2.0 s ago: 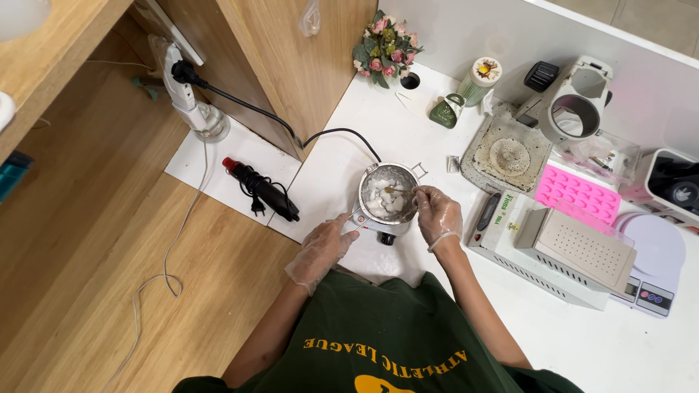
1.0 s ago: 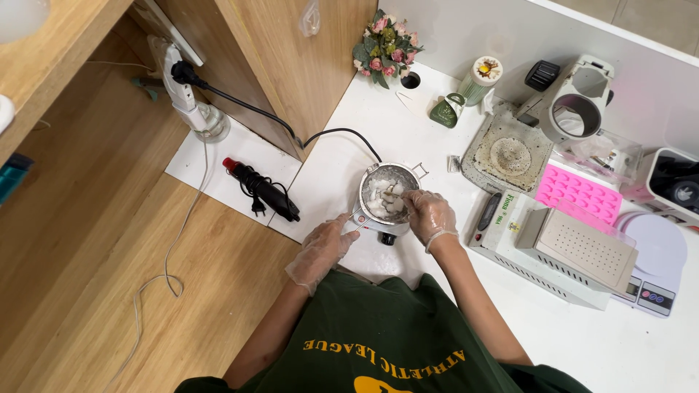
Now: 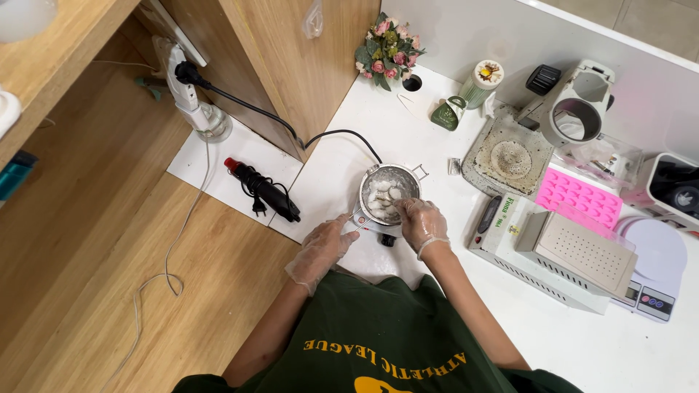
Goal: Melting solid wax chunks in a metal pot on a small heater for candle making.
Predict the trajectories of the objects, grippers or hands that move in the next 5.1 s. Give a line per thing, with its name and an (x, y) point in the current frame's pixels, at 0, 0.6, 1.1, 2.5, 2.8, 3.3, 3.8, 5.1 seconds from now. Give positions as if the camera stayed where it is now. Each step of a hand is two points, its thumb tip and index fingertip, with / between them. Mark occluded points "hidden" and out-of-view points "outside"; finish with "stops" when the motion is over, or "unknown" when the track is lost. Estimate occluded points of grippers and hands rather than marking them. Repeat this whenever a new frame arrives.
small metal stirring spoon: (392, 204) (404, 197) (401, 201) (394, 199) (390, 200) (394, 205) stops
right hand: (398, 209)/(397, 207) (416, 201)/(412, 198) (410, 206)/(411, 203) (399, 202)/(399, 200) (399, 203)/(398, 200) (404, 208)/(404, 205) stops

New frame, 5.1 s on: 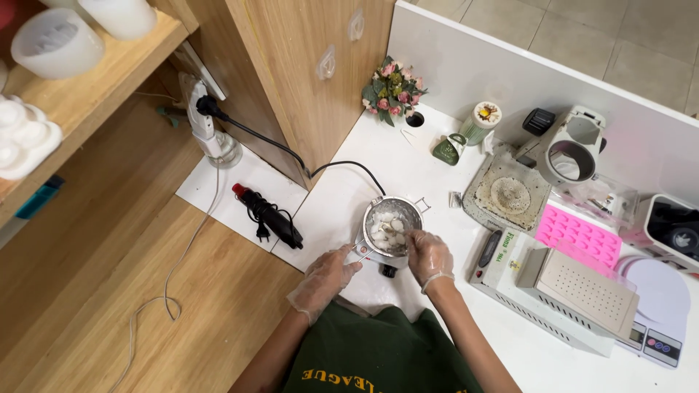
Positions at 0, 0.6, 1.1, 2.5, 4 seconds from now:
small metal stirring spoon: (401, 233) (401, 228) (402, 226) (397, 217) (405, 219)

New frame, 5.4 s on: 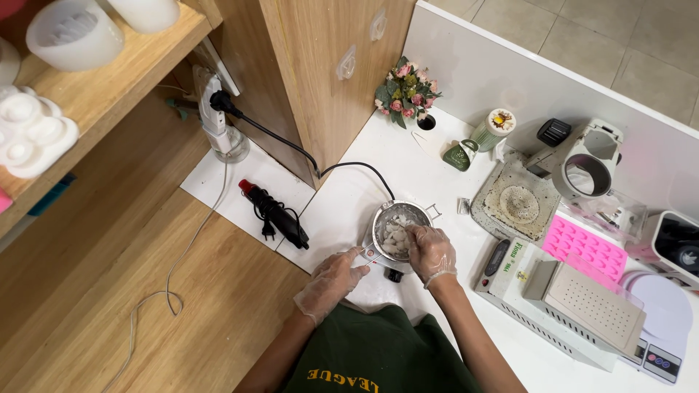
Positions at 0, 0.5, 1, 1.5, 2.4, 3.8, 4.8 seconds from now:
small metal stirring spoon: (402, 226) (403, 228) (402, 225) (411, 224) (411, 243) (405, 237) (401, 232)
right hand: (411, 233)/(411, 229) (410, 234)/(411, 231) (410, 230)/(408, 227) (419, 226)/(416, 236) (426, 238)/(422, 237) (415, 237)/(413, 235) (406, 225)/(407, 226)

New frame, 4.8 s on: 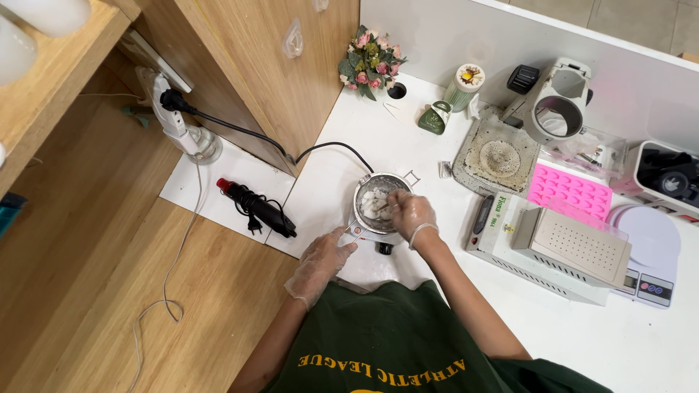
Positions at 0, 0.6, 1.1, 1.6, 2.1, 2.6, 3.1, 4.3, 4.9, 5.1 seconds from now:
small metal stirring spoon: (386, 205) (391, 204) (381, 206) (382, 207) (386, 207) (393, 204) (390, 211) (389, 216) stops
right hand: (389, 198)/(391, 199) (405, 205)/(402, 204) (392, 210)/(391, 207) (392, 212)/(392, 210) (397, 207)/(394, 207) (404, 208)/(402, 205) (398, 214)/(398, 210) (398, 220)/(396, 218) (402, 225)/(400, 219) (404, 224)/(402, 220)

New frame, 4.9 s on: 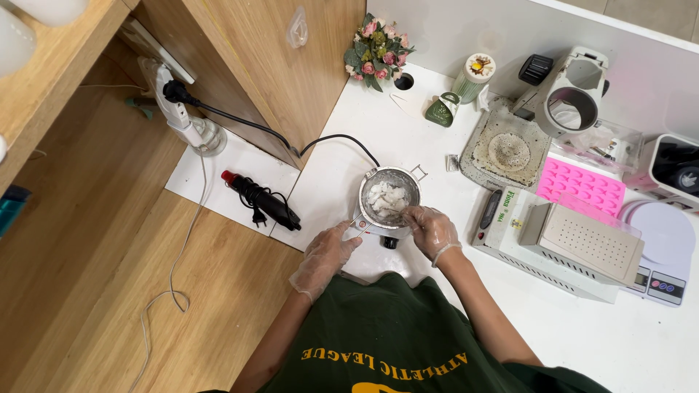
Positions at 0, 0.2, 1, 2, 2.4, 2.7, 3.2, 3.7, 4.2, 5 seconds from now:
small metal stirring spoon: (396, 213) (398, 212) (404, 207) (402, 204) (403, 198) (401, 203) (402, 206) (411, 196) (412, 193) (404, 181)
right hand: (407, 219)/(405, 213) (409, 219)/(407, 215) (423, 210)/(419, 205) (419, 201)/(415, 206) (420, 204)/(419, 200) (417, 209)/(415, 203) (416, 211)/(415, 207) (417, 201)/(417, 198) (417, 195)/(414, 191) (415, 177)/(411, 178)

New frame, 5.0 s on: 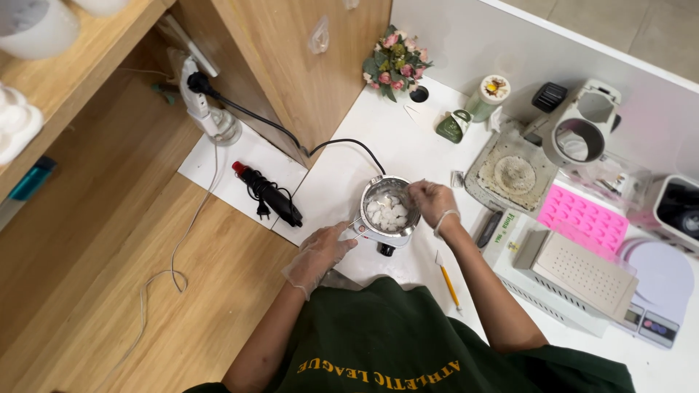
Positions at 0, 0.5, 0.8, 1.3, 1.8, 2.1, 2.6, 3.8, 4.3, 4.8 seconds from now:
small metal stirring spoon: (404, 191) (393, 199) (409, 192) (397, 197) (401, 190) (398, 193) (395, 194) (386, 193) stops
right hand: (415, 188)/(411, 189) (411, 197)/(408, 195) (423, 191)/(420, 189) (410, 192)/(405, 192) (414, 176)/(405, 186) (420, 174)/(409, 182) (418, 177)/(408, 182) (404, 171)/(396, 176) (411, 168)/(401, 174) (389, 161)/(383, 178)

